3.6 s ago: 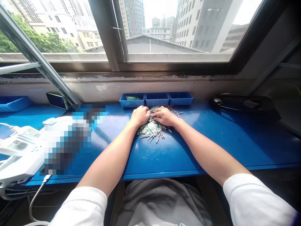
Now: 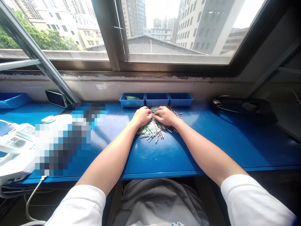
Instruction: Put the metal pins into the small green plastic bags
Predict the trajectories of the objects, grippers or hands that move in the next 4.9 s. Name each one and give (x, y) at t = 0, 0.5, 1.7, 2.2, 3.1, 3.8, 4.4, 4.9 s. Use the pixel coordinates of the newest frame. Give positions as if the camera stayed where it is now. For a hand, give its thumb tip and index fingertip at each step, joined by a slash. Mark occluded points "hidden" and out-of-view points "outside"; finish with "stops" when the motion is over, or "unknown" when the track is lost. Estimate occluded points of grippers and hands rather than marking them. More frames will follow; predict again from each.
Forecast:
metal pin: hidden (153, 115) (155, 110) (155, 109) hidden hidden hidden hidden
left hand: (152, 114)/(152, 115) (153, 114)/(152, 115) (155, 111)/(155, 113) (154, 111)/(156, 111) (152, 111)/(151, 106) (153, 115)/(153, 113) stops
right hand: (154, 117)/(154, 116) (155, 117)/(155, 118) (156, 111)/(156, 111) (157, 110)/(157, 110) (158, 107)/(162, 98) (155, 117)/(155, 114) (157, 115)/(156, 116) (157, 111)/(155, 112)

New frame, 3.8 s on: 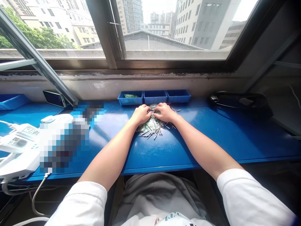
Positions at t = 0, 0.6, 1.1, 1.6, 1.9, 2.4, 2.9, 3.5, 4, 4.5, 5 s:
metal pin: hidden hidden (153, 108) (153, 106) (153, 106) (154, 105) (160, 94) (172, 92) (174, 91) (175, 90) hidden
left hand: (151, 112)/(151, 111) (151, 112)/(152, 112) (152, 111)/(152, 110) (151, 108)/(152, 108) (151, 107)/(152, 107) (151, 108)/(152, 104) (148, 110)/(150, 108) (150, 110)/(150, 112) (151, 111)/(150, 112) (150, 112)/(151, 113) (149, 109)/(150, 111)
right hand: (154, 115)/(154, 112) (156, 112)/(154, 113) (155, 108)/(154, 110) (155, 106)/(154, 107) (155, 106)/(155, 107) (157, 106)/(155, 105) (161, 105)/(160, 97) (166, 106)/(170, 95) (168, 105)/(172, 93) (168, 105)/(174, 92) (165, 104)/(169, 95)

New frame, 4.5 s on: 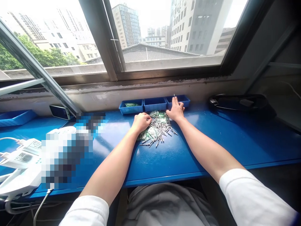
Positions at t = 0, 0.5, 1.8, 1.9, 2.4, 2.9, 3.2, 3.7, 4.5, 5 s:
metal pin: hidden hidden (154, 114) (152, 113) (154, 116) (160, 106) (165, 106) hidden hidden hidden
left hand: (152, 119)/(152, 120) (150, 117)/(151, 118) (152, 116)/(153, 115) (151, 115)/(152, 116) (151, 116)/(153, 117) (148, 113)/(149, 109) (144, 114)/(147, 113) (142, 116)/(146, 115) (150, 119)/(153, 118) (148, 119)/(153, 116)
right hand: (169, 111)/(173, 98) (166, 110)/(169, 101) (156, 114)/(154, 116) (155, 115)/(153, 115) (156, 118)/(154, 117) (165, 113)/(161, 110) (167, 112)/(164, 108) (169, 111)/(172, 101) (155, 121)/(154, 121) (154, 121)/(151, 119)

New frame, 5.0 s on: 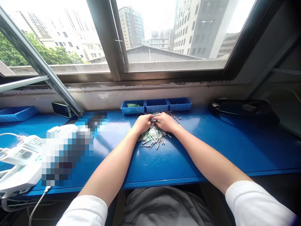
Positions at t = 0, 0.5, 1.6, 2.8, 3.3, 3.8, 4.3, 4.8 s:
left hand: (149, 120)/(154, 118) (151, 119)/(156, 117) (153, 116)/(154, 115) (147, 118)/(148, 117) (148, 118)/(148, 118) (148, 118)/(148, 119) (148, 119)/(148, 119) (153, 118)/(156, 116)
right hand: (155, 122)/(152, 120) (156, 122)/(154, 123) (158, 114)/(157, 115) (169, 112)/(172, 103) (159, 118)/(158, 109) (154, 124)/(153, 123) (155, 123)/(155, 123) (156, 116)/(156, 118)

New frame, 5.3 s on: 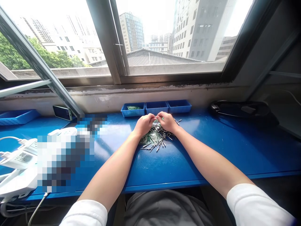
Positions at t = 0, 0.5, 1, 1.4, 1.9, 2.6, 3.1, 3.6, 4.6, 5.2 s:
metal pin: (156, 117) (155, 116) (158, 110) (174, 102) hidden hidden hidden hidden hidden hidden
small green plastic bag: hidden hidden hidden hidden (158, 121) (158, 121) (157, 120) (156, 120) (155, 117) (155, 114)
left hand: (155, 119)/(155, 119) (153, 118)/(154, 119) (153, 119)/(153, 115) (149, 120)/(150, 118) (153, 121)/(153, 120) (152, 123)/(154, 120) (154, 123)/(155, 119) (155, 122)/(156, 120) (153, 118)/(155, 117) (153, 115)/(151, 110)
right hand: (157, 117)/(157, 118) (157, 116)/(158, 117) (161, 114)/(160, 113) (171, 112)/(173, 104) (167, 115)/(165, 113) (157, 123)/(155, 118) (158, 123)/(156, 116) (157, 120)/(156, 121) (158, 116)/(155, 116) (155, 118)/(157, 114)

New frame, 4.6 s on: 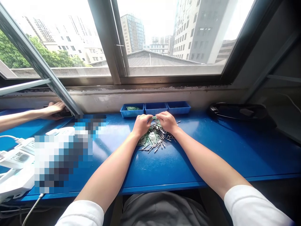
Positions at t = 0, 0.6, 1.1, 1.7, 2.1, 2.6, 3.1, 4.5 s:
small green plastic bag: (154, 118) (154, 115) (143, 106) (134, 108) stops
left hand: (152, 119)/(154, 117) (153, 116)/(150, 111) (143, 110)/(139, 104) (140, 115)/(136, 108) (149, 119)/(149, 117) (154, 124)/(155, 122) (154, 123)/(156, 119) (152, 117)/(153, 118)
right hand: (157, 117)/(154, 116) (154, 118)/(156, 114) (157, 118)/(159, 110) (156, 122)/(156, 115) (154, 126)/(155, 120) (156, 124)/(154, 123) (155, 120)/(153, 121) (156, 117)/(156, 117)

